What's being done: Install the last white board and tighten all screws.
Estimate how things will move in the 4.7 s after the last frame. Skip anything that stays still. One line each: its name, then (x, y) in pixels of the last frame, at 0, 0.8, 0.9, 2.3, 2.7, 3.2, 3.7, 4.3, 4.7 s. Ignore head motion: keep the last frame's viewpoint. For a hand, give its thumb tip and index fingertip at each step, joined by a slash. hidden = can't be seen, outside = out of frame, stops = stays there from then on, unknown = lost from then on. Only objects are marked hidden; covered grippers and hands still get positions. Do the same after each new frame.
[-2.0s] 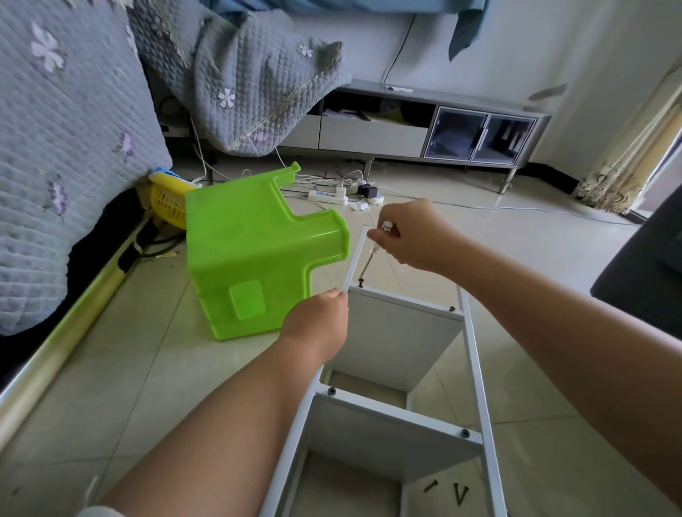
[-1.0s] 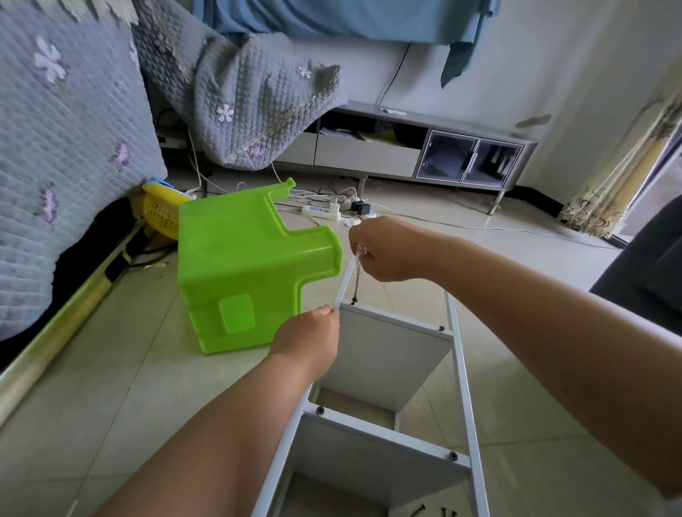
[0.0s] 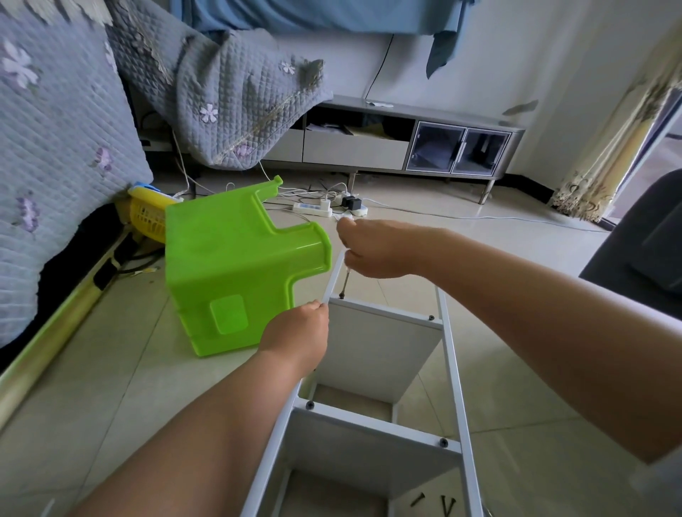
clear-handled screwdriver: (347, 273) (356, 278) (355, 278) (469, 288) (469, 298) (462, 285) (450, 271) stops
left hand: (314, 311)/(323, 296) (331, 328)/(325, 292) (332, 330)/(324, 291) (388, 312)/(377, 276) (372, 316)/(354, 280) (370, 310)/(357, 275) (371, 300)/(362, 265) (369, 297)/(361, 268) (358, 294)/(364, 264)
right hand: (342, 247)/(348, 245) (342, 244)/(356, 239) (357, 251)/(357, 237) (480, 272)/(469, 275) (476, 282)/(471, 288) (465, 268)/(459, 274) (444, 248)/(459, 266) (453, 257)/(463, 261) (450, 254)/(451, 253)

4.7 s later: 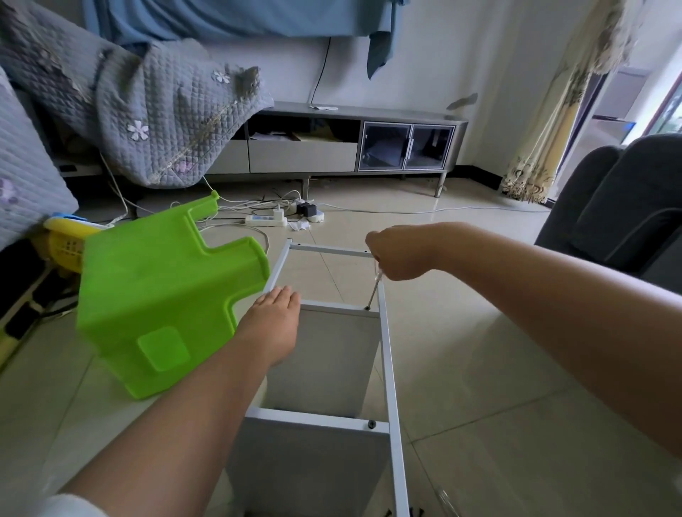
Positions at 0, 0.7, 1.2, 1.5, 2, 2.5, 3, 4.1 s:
clear-handled screwdriver: (378, 277) (371, 268) (325, 319) (377, 312) (464, 423) (391, 369) (406, 356) (374, 284)
white metal shelf rack: (315, 422) (315, 422) (315, 422) (315, 422) (313, 396) (305, 389) (299, 389) (313, 391)
left hand: (291, 310)/(297, 277) (256, 321)/(260, 298) (268, 355)/(256, 336) (246, 400)/(250, 347) (252, 392)/(267, 350) (226, 396)/(253, 345) (227, 398)/(253, 349) (275, 280)/(276, 283)
right hand: (375, 257)/(379, 256) (378, 260)/(385, 265) (339, 318)/(342, 320) (387, 319)/(383, 313) (480, 434)/(467, 413) (396, 347)/(394, 341) (415, 336)/(412, 332) (370, 284)/(363, 278)

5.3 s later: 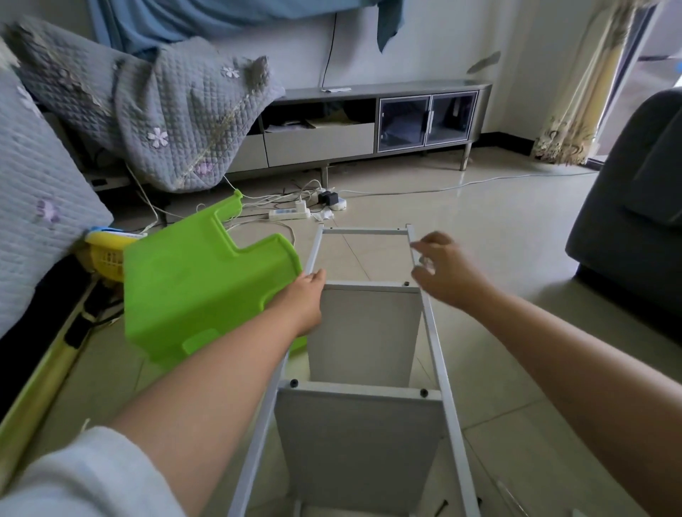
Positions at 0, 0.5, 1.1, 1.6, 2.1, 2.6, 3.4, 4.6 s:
clear-handled screwdriver: (426, 262) (418, 241) (415, 251) (406, 247) (414, 244) (358, 236) (331, 244) (325, 247)
left hand: (307, 297)/(320, 260) (302, 301)/(314, 261) (303, 302)/(315, 262) (308, 302)/(317, 261) (309, 298)/(318, 258) (300, 294)/(305, 279) stops
right hand: (413, 257)/(408, 240) (410, 203)/(414, 221) (401, 225)/(414, 241) (396, 221)/(420, 236) (398, 211)/(416, 222) (362, 213)/(373, 225) (329, 222)/(329, 225) (314, 226)/(318, 229)

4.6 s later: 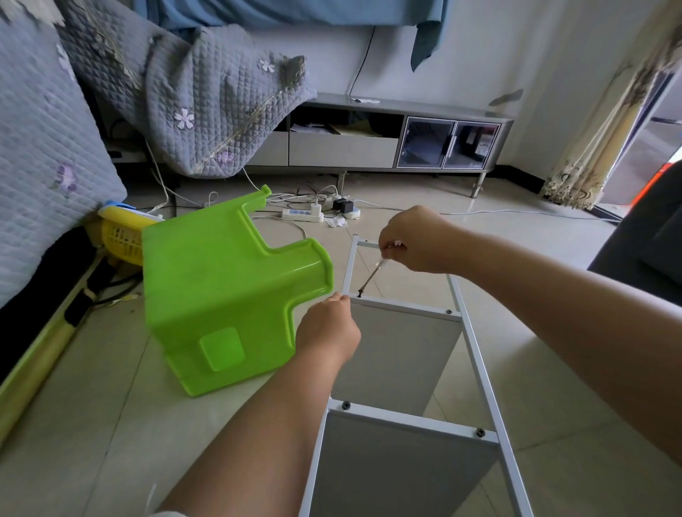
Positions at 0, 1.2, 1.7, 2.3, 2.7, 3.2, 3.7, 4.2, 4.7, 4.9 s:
clear-handled screwdriver: (380, 263) (369, 259) (378, 262) (370, 261) (394, 252) (468, 346) (552, 407) (547, 401) (534, 397) (532, 396)
left hand: (338, 309)/(341, 290) (338, 311)/(343, 291) (338, 316)/(342, 294) (336, 312)/(342, 290) (339, 313)/(336, 295) (350, 392)/(348, 350) (334, 445)/(340, 380) (325, 471)/(340, 383) (327, 478)/(343, 383) (328, 478)/(342, 382)
right hand: (375, 242)/(373, 244) (350, 221)/(380, 239) (365, 230)/(394, 246) (362, 225)/(371, 237) (420, 250)/(418, 257) (494, 341)/(477, 334) (572, 371)/(559, 366) (572, 367)/(560, 365) (544, 363)/(539, 361) (537, 359)/(532, 355)

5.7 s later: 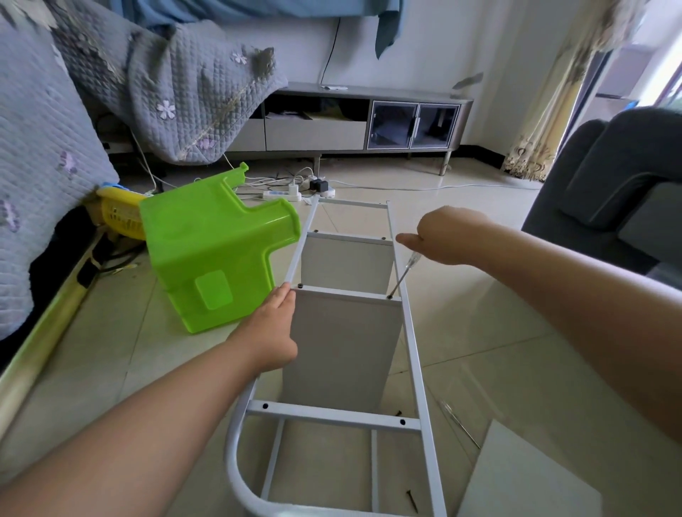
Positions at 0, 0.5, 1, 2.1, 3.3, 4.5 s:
clear-handled screwdriver: (412, 260) (397, 246) (316, 257) (312, 252) (474, 425) (435, 469)
white rectangular board: (527, 480) (527, 480) (527, 480) (527, 480) (527, 480) outside
left hand: (285, 332)/(293, 278) (284, 316)/(292, 283) (280, 309)/(288, 280) (280, 307)/(290, 281) (440, 337)/(424, 297) (489, 489)/(466, 477)
right hand: (397, 231)/(436, 250) (393, 216)/(411, 224) (318, 234)/(313, 234) (289, 221)/(316, 223) (488, 444)/(486, 451) outside/(592, 512)

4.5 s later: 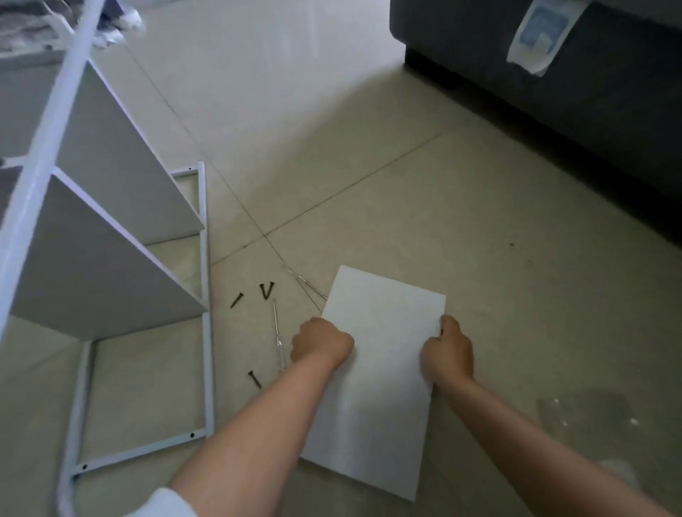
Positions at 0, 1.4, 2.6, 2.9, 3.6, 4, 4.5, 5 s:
white metal shelf rack: (101, 250) (64, 241) (44, 248) (46, 252) (34, 253) (41, 254) (34, 259) (50, 258)
left hand: (335, 340)/(320, 334) outside outside outside outside outside outside outside
right hand: (441, 341)/(443, 319) (219, 405)/(250, 425) (104, 460)/(146, 440) (119, 462)/(148, 419) outside (98, 462)/(55, 516) outside outside/(13, 493)

